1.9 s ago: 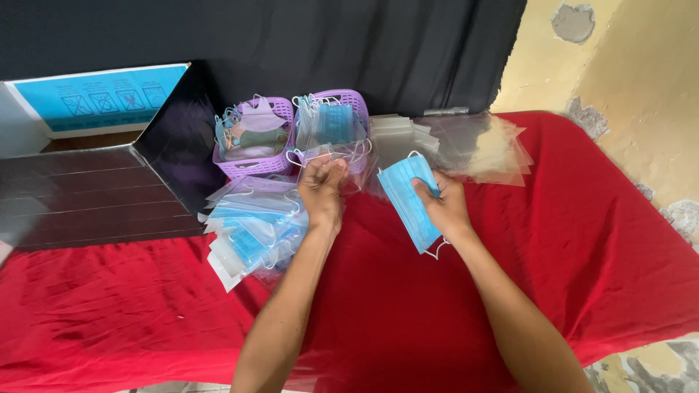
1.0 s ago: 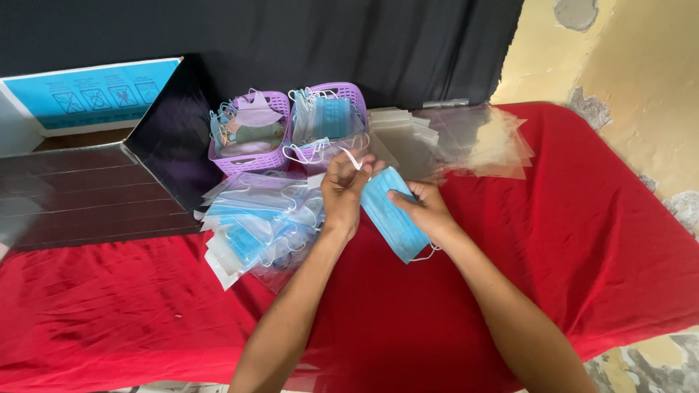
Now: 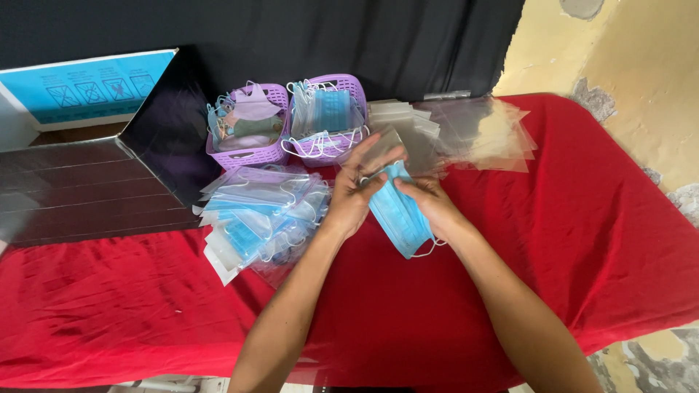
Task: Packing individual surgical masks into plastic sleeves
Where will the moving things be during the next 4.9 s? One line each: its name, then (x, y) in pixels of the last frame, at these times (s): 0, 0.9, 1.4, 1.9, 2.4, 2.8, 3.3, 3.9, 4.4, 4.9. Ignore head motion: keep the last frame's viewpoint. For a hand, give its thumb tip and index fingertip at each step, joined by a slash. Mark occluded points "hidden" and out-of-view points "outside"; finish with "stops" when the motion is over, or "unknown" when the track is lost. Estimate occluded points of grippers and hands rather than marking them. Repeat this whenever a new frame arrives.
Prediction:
blue surgical mask: (398, 210) (386, 184) (379, 174) (384, 172) (376, 176) (372, 172) (369, 169) (364, 161) (366, 159) (382, 172)
clear plastic sleeve with white header: (372, 153) (364, 158) (359, 153) (367, 154) (351, 149) (355, 153) (348, 150) (353, 154) (355, 153) (372, 173)
left hand: (390, 175)/(377, 132) (370, 165)/(362, 133) (366, 166)/(363, 150) (384, 172)/(380, 153) (352, 157)/(333, 120) (353, 159)/(335, 123) (348, 157)/(326, 120) (355, 162)/(343, 138) (353, 160)/(344, 140) (341, 151)/(302, 114)
right hand: (389, 178)/(385, 182) (388, 190)/(393, 193) (389, 187)/(396, 192) (396, 178)/(396, 173) (389, 187)/(393, 190) (389, 193)/(395, 195) (389, 195)/(394, 196) (394, 192)/(401, 197) (401, 189)/(405, 191) (428, 164)/(429, 160)

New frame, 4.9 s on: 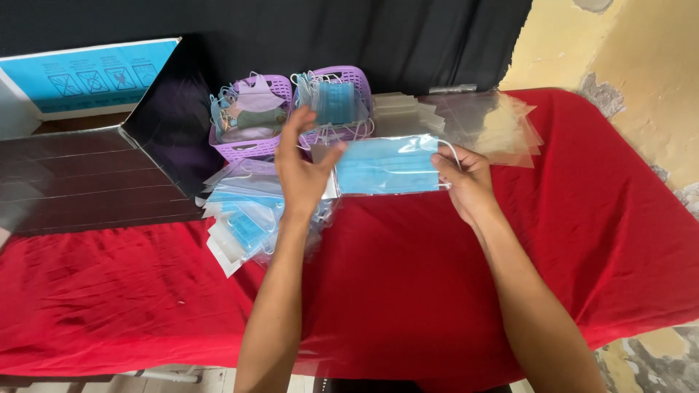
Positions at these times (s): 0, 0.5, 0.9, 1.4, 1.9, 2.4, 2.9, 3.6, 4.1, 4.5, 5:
blue surgical mask: (387, 165) (391, 164) (394, 169) (401, 181) (394, 187) (388, 197) (391, 197) (400, 192) (264, 119) (267, 204) (262, 193)
clear plastic sleeve with white header: (377, 166) (387, 169) (390, 176) (398, 185) (391, 191) (385, 201) (386, 203) (397, 196) (262, 121) (264, 204) (258, 192)
left hand: (346, 142)/(307, 104) (386, 161)/(377, 156) (390, 165)/(383, 163) (398, 175)/(396, 171) (396, 171)/(395, 168) (393, 174)/(392, 168) (393, 176)/(393, 169) (407, 182)/(405, 167) (257, 115)/(261, 114) (298, 211)/(296, 200) (340, 104)/(336, 113)
right hand: (434, 157)/(434, 153) (453, 142)/(452, 134) (459, 141)/(453, 138) (438, 146)/(430, 145) (425, 170)/(428, 155) (415, 172)/(418, 178) (422, 174)/(424, 176) (429, 155)/(433, 151) (458, 142)/(451, 131) (416, 174)/(416, 154) (403, 177)/(407, 159)

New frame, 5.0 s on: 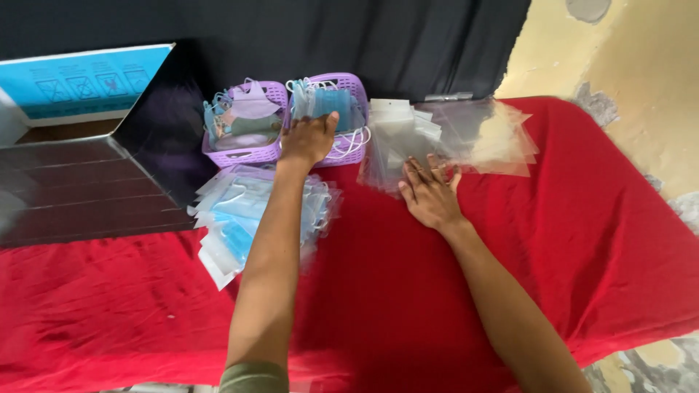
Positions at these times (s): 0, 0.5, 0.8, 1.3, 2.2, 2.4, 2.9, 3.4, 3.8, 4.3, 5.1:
blue surgical mask: (332, 108) (333, 105) (334, 106) (353, 88) (465, 179) (463, 182) (457, 197) (440, 197) (457, 170) (425, 188) (439, 224)
clear plastic sleeve with white header: (398, 144) (397, 150) (389, 191) (384, 216) (383, 216) (377, 218) (396, 193) (397, 203) (366, 159) (396, 189) (378, 209)
left hand: (338, 111)/(333, 119) (332, 111)/(315, 123) (329, 107)/(313, 119) (356, 93)/(364, 88) (392, 258)/(423, 234) (397, 252)/(399, 242) (403, 189)/(393, 190) (395, 178)/(395, 174) (364, 159)/(363, 159) (387, 181)/(387, 181) (400, 203)/(401, 203)
right hand: (401, 184)/(405, 166) (409, 179)/(406, 175) (369, 229)/(384, 230) (403, 178)/(384, 177) (465, 145)/(464, 145) (460, 148)/(459, 149) (445, 170)/(451, 165) (430, 171)/(440, 177) (460, 153)/(464, 161) (428, 180)/(430, 183) (432, 206)/(439, 205)

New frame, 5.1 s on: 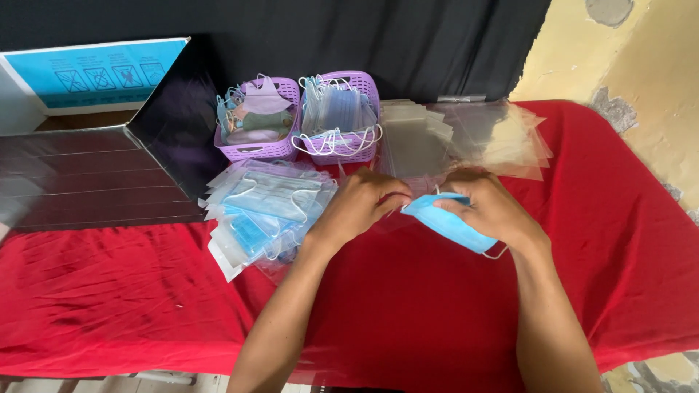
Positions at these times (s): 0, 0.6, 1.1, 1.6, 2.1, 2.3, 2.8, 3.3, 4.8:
blue surgical mask: (450, 223) (448, 243) (444, 245) (428, 214) (430, 215) (427, 216) (422, 194) (428, 169) (408, 155)
left hand: (410, 202)/(411, 202) (412, 209)/(426, 176) (414, 217)/(430, 178) (399, 196)/(406, 158) (399, 202)/(411, 168) (396, 205)/(409, 175) (397, 189)/(401, 182) (397, 176)/(394, 163) (398, 176)/(389, 168)
right hand: (442, 206)/(449, 206) (420, 228)/(435, 230) (414, 231)/(428, 232) (439, 217)/(444, 213) (438, 214)/(433, 213) (442, 217)/(421, 208) (434, 190)/(429, 167) (450, 157)/(455, 156) (426, 130)/(425, 130)

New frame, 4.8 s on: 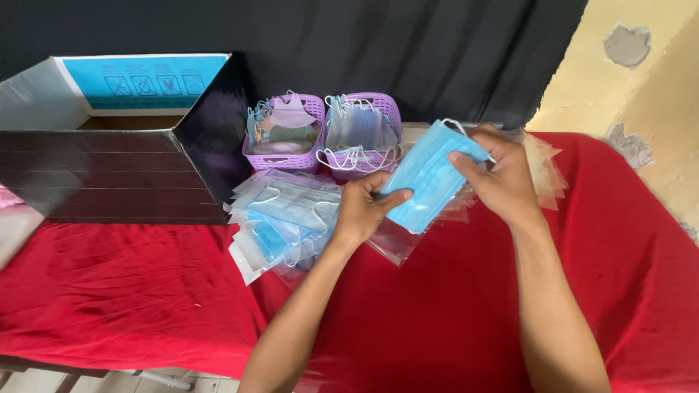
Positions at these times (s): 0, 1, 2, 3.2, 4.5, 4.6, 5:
blue surgical mask: (430, 177) (407, 212) (399, 215) (394, 215) (307, 224) stops
clear plastic sleeve with white header: (406, 222) (402, 221) (398, 217) (394, 218) (303, 229) stops
left hand: (419, 196)/(410, 188) (414, 189)/(405, 186) (409, 186)/(400, 182) (413, 190)/(407, 166) (338, 184)/(337, 171) (336, 180)/(335, 169) (363, 138)/(360, 136)
right hand: (450, 155)/(449, 154) (421, 180)/(425, 182) (423, 179)/(422, 184) (417, 200)/(418, 192) (425, 206)/(426, 187) (425, 205)/(429, 185) (442, 186)/(447, 166)

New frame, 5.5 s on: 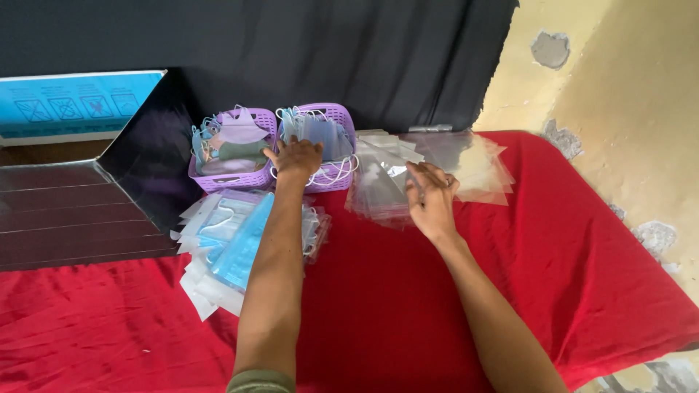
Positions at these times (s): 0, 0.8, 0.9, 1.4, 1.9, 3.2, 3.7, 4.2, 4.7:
pale lavender-blue surgical mask: (320, 138) (432, 165) (440, 165) (458, 177) (415, 199) (398, 213) (389, 221) (388, 229) (383, 227)
clear plastic sleeve with white header: (391, 178) (395, 219) (395, 219) (384, 214) (376, 208) (329, 169) (349, 175) (365, 173) (363, 173)
left hand: (318, 141)/(306, 147) (397, 183)/(396, 168) (398, 189)/(397, 196) (376, 221)/(363, 186) (379, 194)/(358, 160) (342, 167)/(305, 149) (357, 179)/(330, 151) (373, 191)/(336, 139) (368, 193)/(332, 138)
right hand: (410, 182)/(405, 165) (424, 159)/(431, 154) (439, 154)/(447, 157) (467, 157)/(463, 164) (415, 180)/(413, 182) (393, 190)/(391, 194) (381, 195)/(379, 200) (374, 202)/(377, 206) (382, 188)/(374, 193)

